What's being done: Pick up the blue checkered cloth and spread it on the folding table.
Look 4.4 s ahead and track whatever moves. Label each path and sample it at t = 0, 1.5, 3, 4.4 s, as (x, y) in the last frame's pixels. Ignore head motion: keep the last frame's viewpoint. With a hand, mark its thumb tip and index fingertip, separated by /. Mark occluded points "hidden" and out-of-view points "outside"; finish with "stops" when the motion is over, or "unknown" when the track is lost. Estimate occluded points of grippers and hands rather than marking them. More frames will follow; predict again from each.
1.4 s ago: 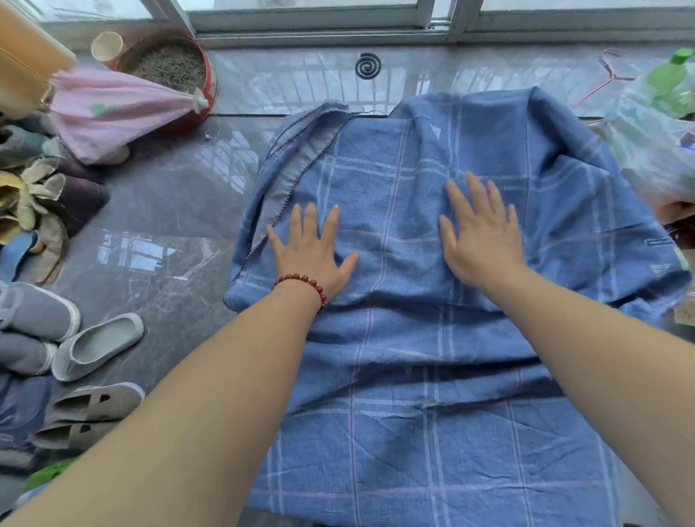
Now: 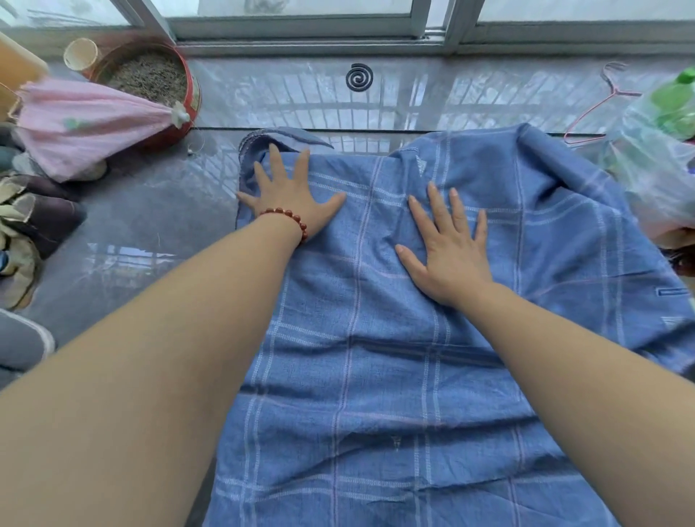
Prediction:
blue checkered cloth: (429, 348) (416, 340) (450, 343) (460, 344)
left hand: (343, 192)/(306, 150) (297, 219)/(297, 183) (568, 286)/(542, 241) (564, 300)/(561, 292)
right hand: (398, 244)/(413, 195) (377, 217)/(404, 191) (597, 250)/(624, 239) (633, 203)/(632, 205)

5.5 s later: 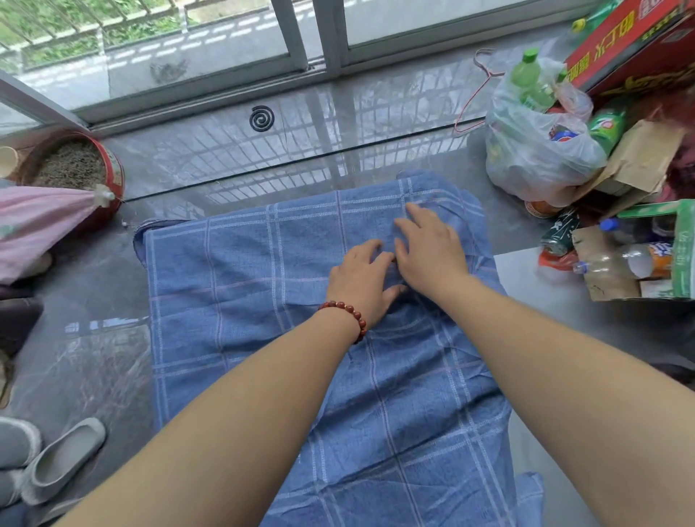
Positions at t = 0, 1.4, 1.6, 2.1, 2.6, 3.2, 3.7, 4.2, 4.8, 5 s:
blue checkered cloth: (320, 359) (320, 399) (312, 408) (315, 428) (318, 426) (326, 436) (331, 451) (338, 467) (334, 465) (324, 454)
left hand: (403, 284)/(392, 254) (287, 463)/(275, 422) (302, 510)/(284, 461) outside/(285, 495) outside/(293, 506) outside outside outside outside/(406, 518) outside/(343, 501)
right hand: (398, 236)/(398, 215) (350, 456)/(370, 413) (363, 485)/(390, 439) outside/(398, 482) (427, 519)/(449, 490) outside/(470, 508) outside outside outside outside

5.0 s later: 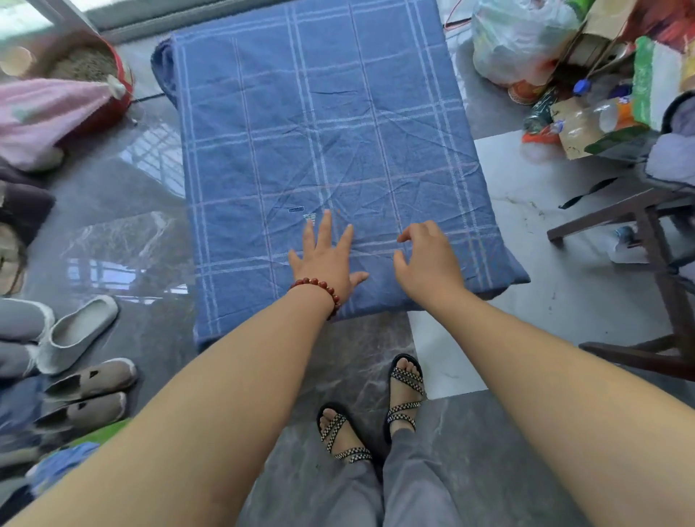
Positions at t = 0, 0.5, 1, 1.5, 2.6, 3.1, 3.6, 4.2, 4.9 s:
blue checkered cloth: (331, 163) (311, 162) (301, 157) (310, 155) (315, 155) (309, 145) (287, 165) stops
left hand: (366, 269)/(348, 222) (305, 307)/(290, 239) (300, 267)/(272, 212) (293, 193)/(275, 154) (294, 206)/(253, 158) (305, 189)/(267, 142) (257, 136)/(206, 91) unknown
right hand: (397, 248)/(403, 239) (319, 265)/(336, 223) (314, 221)/(330, 180) (360, 169)/(381, 136) (364, 153)/(377, 121) (362, 171)/(375, 135) (277, 143)/(306, 113) unknown

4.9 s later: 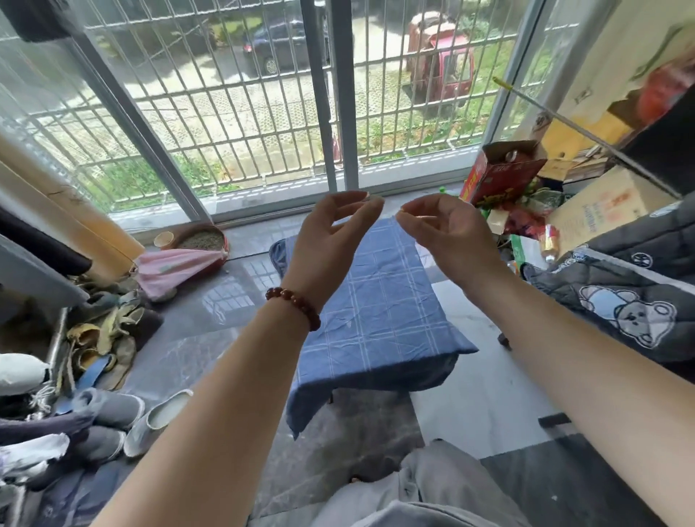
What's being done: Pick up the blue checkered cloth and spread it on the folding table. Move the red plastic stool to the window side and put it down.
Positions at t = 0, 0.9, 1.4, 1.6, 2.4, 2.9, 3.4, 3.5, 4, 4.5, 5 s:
left hand: (377, 197)/(370, 192) (672, 195)/(683, 184) outside outside outside unknown
right hand: (397, 212)/(403, 212) outside outside outside outside unknown

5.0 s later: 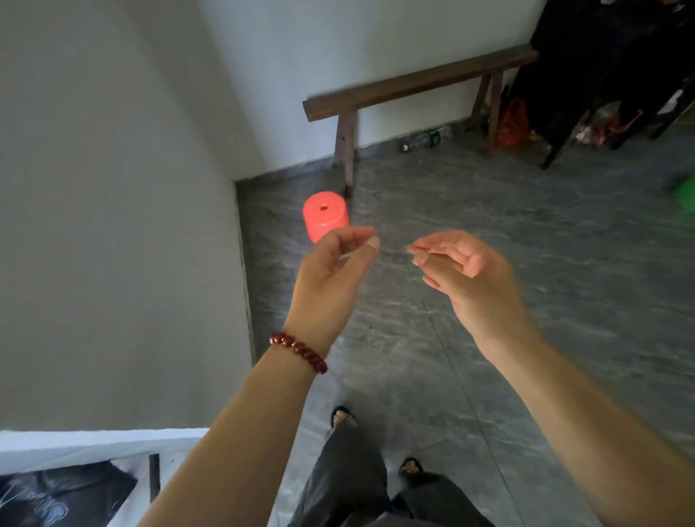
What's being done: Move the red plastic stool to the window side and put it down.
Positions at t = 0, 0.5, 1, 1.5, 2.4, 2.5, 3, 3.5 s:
left hand: (377, 244)/(380, 233) (378, 91)/(382, 87) (379, 20)/(381, 14) outside (301, 45)/(297, 37) (305, 67)/(301, 64) (318, 174)/(316, 171) (329, 218)/(324, 205)
right hand: (413, 253)/(415, 247) (387, 103)/(389, 90) (392, 32)/(393, 25) (355, 10)/outside (304, 50)/(300, 48) (304, 69)/(300, 66) (319, 168)/(317, 165) (332, 211)/(323, 205)

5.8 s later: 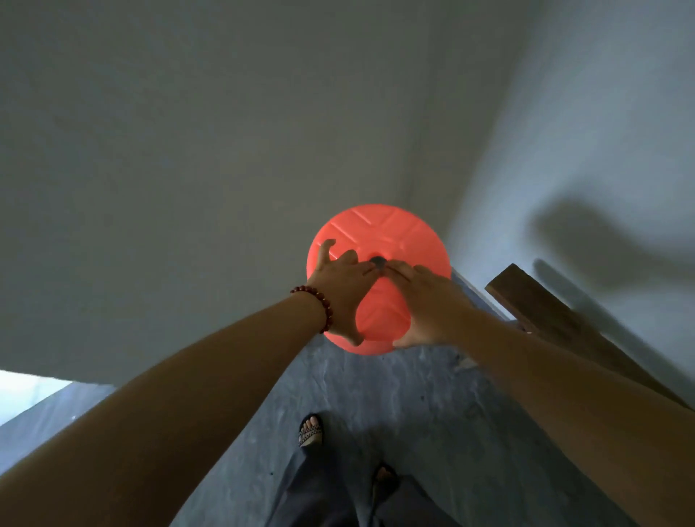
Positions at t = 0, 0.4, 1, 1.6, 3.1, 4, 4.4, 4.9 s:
red plastic stool: (379, 277) (243, 412) outside outside outside outside outside outside
left hand: (362, 327)/(384, 262) (311, 396)/(314, 305) outside/(80, 426) outside outside outside outside outside
right hand: (394, 346)/(383, 267) (339, 391)/(314, 304) (130, 509)/(77, 420) outside outside outside outside outside

